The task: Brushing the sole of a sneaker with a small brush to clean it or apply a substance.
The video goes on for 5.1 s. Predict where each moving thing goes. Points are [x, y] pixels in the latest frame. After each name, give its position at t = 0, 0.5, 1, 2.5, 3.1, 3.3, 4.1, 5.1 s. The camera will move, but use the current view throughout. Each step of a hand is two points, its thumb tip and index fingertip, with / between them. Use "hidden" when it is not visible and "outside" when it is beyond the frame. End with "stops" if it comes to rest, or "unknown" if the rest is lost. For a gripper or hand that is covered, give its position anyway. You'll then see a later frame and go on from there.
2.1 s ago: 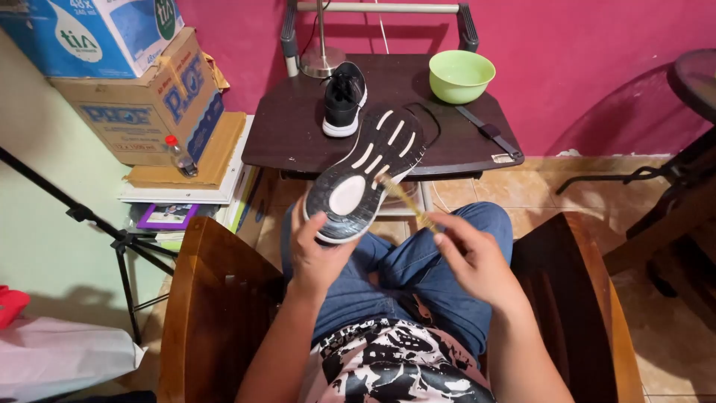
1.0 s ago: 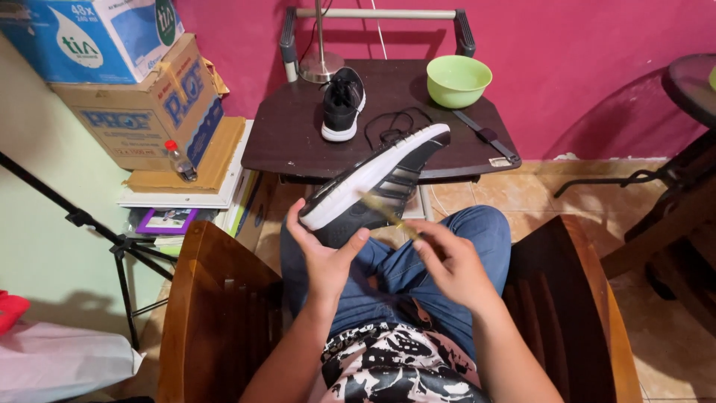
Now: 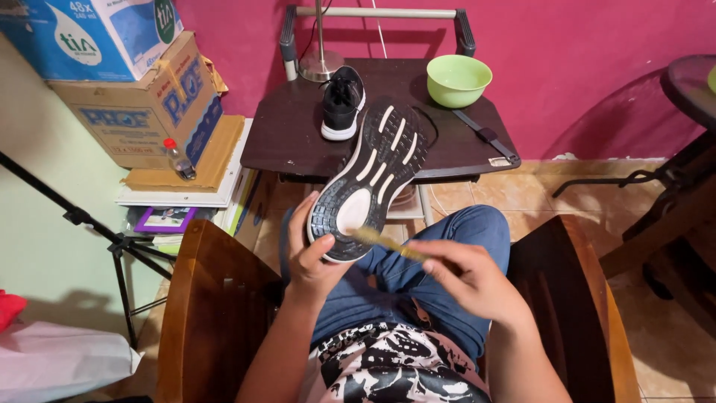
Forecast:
black unlaced sneaker with white sole: [368, 181] [365, 180] [368, 183] [386, 196] [376, 197] [374, 197] [366, 197] [363, 194]
yellow toothbrush: [387, 243] [435, 193] [428, 204] [411, 212] [394, 213] [387, 213] [400, 203] [393, 209]
left hand: [365, 232]/[328, 239] [348, 231]/[321, 250] [339, 239]/[316, 255] [348, 268]/[352, 270] [380, 239]/[309, 209] [381, 237]/[313, 205] [371, 230]/[309, 200] [358, 221]/[291, 199]
right hand: [425, 262]/[410, 247] [453, 227]/[449, 203] [452, 240]/[444, 217] [440, 244]/[427, 225] [420, 244]/[411, 223] [412, 246]/[400, 226] [429, 240]/[416, 222] [412, 233]/[404, 217]

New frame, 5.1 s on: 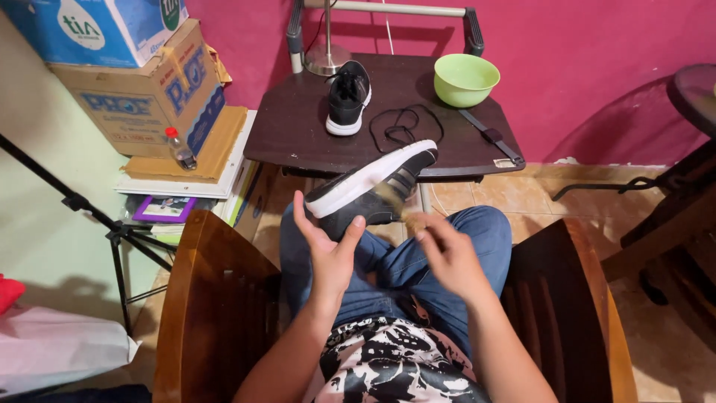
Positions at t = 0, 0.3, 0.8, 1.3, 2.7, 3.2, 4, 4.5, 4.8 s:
black unlaced sneaker with white sole: [368, 190] [364, 188] [362, 188] [360, 194] [333, 209] [331, 214] [327, 211] [334, 219] [337, 219]
yellow toothbrush: [398, 206] [381, 214] [407, 194] [379, 216] [381, 229] [380, 230] [378, 231] [386, 231] [388, 220]
left hand: [363, 218]/[295, 193] [364, 216]/[296, 194] [363, 216]/[295, 191] [359, 219]/[285, 193] [339, 213]/[304, 191] [319, 209]/[285, 186] [323, 219]/[290, 195] [333, 233]/[307, 204] [345, 237]/[318, 206]
right hand: [417, 231]/[410, 214] [406, 244]/[396, 225] [428, 231]/[420, 210] [397, 245]/[389, 224] [394, 249]/[391, 233] [393, 249]/[390, 233] [392, 249]/[388, 233] [398, 250]/[395, 233] [403, 248]/[400, 230]

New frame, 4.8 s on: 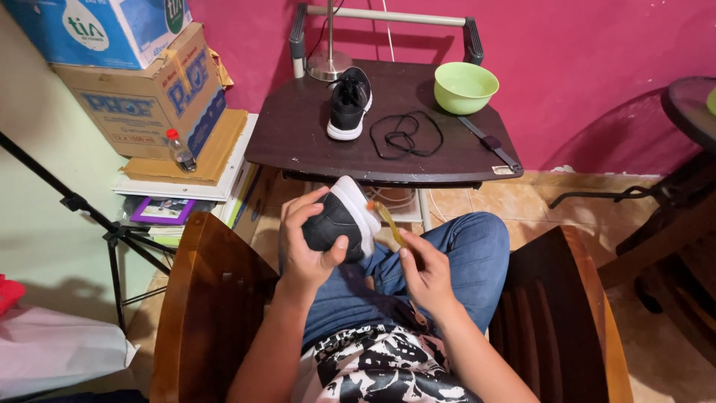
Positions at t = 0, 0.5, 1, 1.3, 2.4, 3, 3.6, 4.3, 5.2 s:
black unlaced sneaker with white sole: [340, 221] [329, 210] [334, 206] [342, 207] [347, 211] [320, 181] [381, 145] [372, 151] [346, 171]
yellow toothbrush: [389, 223] [375, 231] [371, 233] [375, 228] [379, 223] [414, 203] [424, 192] [398, 173] [375, 198]
left hand: [347, 238]/[321, 208] [342, 225]/[308, 197] [352, 223]/[318, 195] [364, 229]/[326, 198] [369, 234]/[324, 195] [317, 201]/[270, 195] [391, 160]/[351, 153] [377, 180]/[339, 114] [349, 211]/[301, 144]
right hand: [403, 251]/[401, 233] [389, 259]/[388, 241] [385, 261]/[384, 244] [393, 253]/[387, 234] [403, 251]/[394, 234] [423, 235]/[420, 217] [430, 225]/[428, 207] [406, 208]/[406, 184] [388, 229]/[384, 209]

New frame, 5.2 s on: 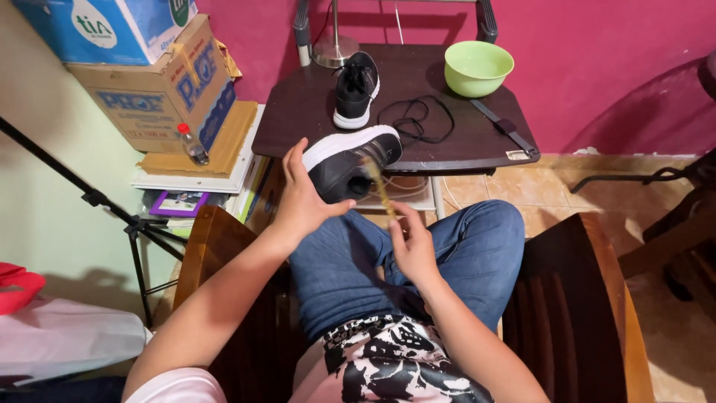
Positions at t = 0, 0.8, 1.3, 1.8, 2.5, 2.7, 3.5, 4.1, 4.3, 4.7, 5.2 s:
black unlaced sneaker with white sole: [350, 163] [349, 161] [389, 107] [359, 146] [362, 161] [364, 162] [389, 178] [387, 175] [388, 172] [381, 170] [384, 175]
yellow toothbrush: [381, 190] [406, 198] [454, 174] [457, 186] [439, 201] [402, 236] [410, 219] [443, 190] [430, 206] [437, 206] [447, 198]
left hand: [355, 205]/[304, 137] [348, 202]/[303, 142] [385, 174]/[316, 120] [370, 224]/[268, 201] [365, 237]/[271, 219] [367, 236]/[276, 223] [372, 228]/[308, 214] [370, 232]/[322, 229] [351, 240]/[327, 248] [337, 247]/[347, 257] [334, 247]/[351, 265]
right hand: [395, 222]/[391, 202] [412, 229]/[411, 216] [450, 217]/[450, 200] [463, 232]/[461, 208] [452, 243]/[453, 217] [433, 261]/[427, 241] [436, 247]/[429, 232] [461, 237]/[457, 218] [458, 241]/[452, 225] [459, 241]/[451, 221] [472, 237]/[467, 214]

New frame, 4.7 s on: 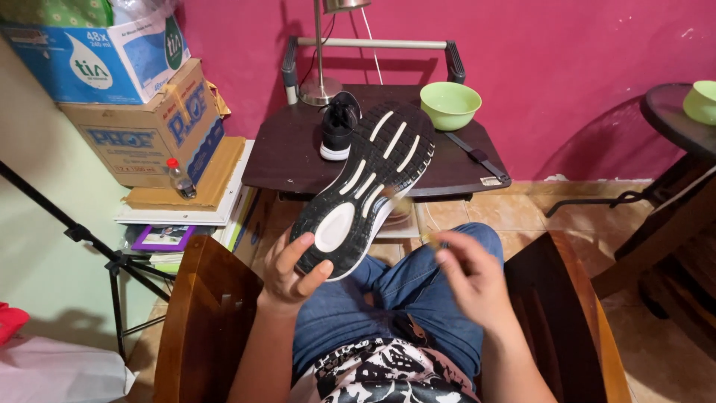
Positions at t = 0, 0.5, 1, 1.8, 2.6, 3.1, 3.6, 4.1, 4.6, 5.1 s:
black unlaced sneaker with white sole: [365, 187] [368, 191] [361, 191] [364, 181] [381, 190] [370, 196] [357, 199] [364, 225] [363, 219] [344, 172]
yellow toothbrush: [416, 219] [425, 213] [433, 198] [410, 215] [416, 229] [428, 218] [431, 212] [419, 245] [393, 242] [448, 187]
left hand: [327, 260]/[337, 266] [323, 259]/[340, 274] [331, 240]/[312, 247] [349, 238]/[282, 205] [361, 244]/[309, 208] [365, 249]/[305, 205] [340, 243]/[286, 194] [344, 266]/[309, 193] [341, 252]/[303, 191] [314, 225]/[268, 198]
right hand: [438, 250]/[430, 232] [450, 247]/[444, 226] [449, 239]/[445, 219] [430, 243]/[427, 228] [436, 250]/[428, 236] [447, 243]/[440, 229] [461, 237]/[454, 223] [439, 251]/[433, 244] [427, 248]/[421, 238] [464, 225]/[461, 209]

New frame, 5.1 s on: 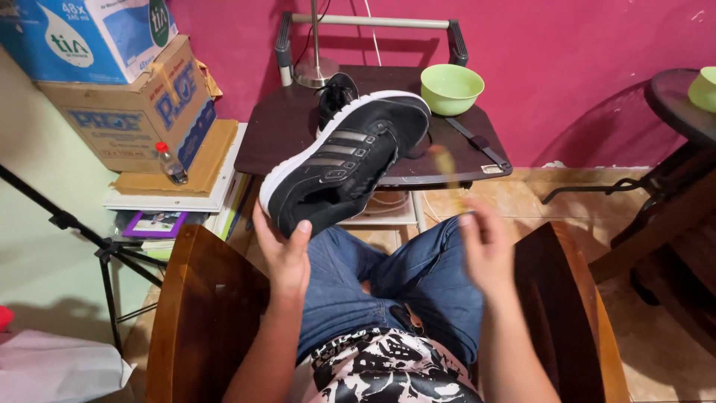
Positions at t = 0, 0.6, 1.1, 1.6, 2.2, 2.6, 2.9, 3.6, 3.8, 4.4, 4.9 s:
black unlaced sneaker with white sole: [342, 162] [360, 171] [366, 158] [408, 168] [382, 150] [413, 172] [401, 179] [383, 179] [376, 173] [386, 166] [402, 174]
yellow toothbrush: [451, 179] [428, 191] [439, 189] [429, 219] [413, 226] [441, 200] [420, 201] [418, 200] [406, 217] [428, 199] [426, 200]
left hand: [311, 218]/[262, 189] [334, 235]/[275, 198] [303, 230]/[305, 207] [331, 250]/[395, 241] [311, 239]/[378, 238] [322, 228]/[379, 244] [330, 224]/[366, 238] [340, 233]/[325, 204] [333, 238]/[310, 204] [316, 228]/[343, 220] [325, 232]/[359, 228]
right hand: [466, 218]/[463, 202] [445, 225]/[440, 210] [449, 225]/[445, 212] [434, 238]/[421, 232] [435, 243]/[425, 235] [461, 236]/[457, 216] [442, 228]/[439, 214] [441, 233]/[435, 214] [433, 248]/[424, 226] [446, 233]/[442, 212] [447, 237]/[442, 217]

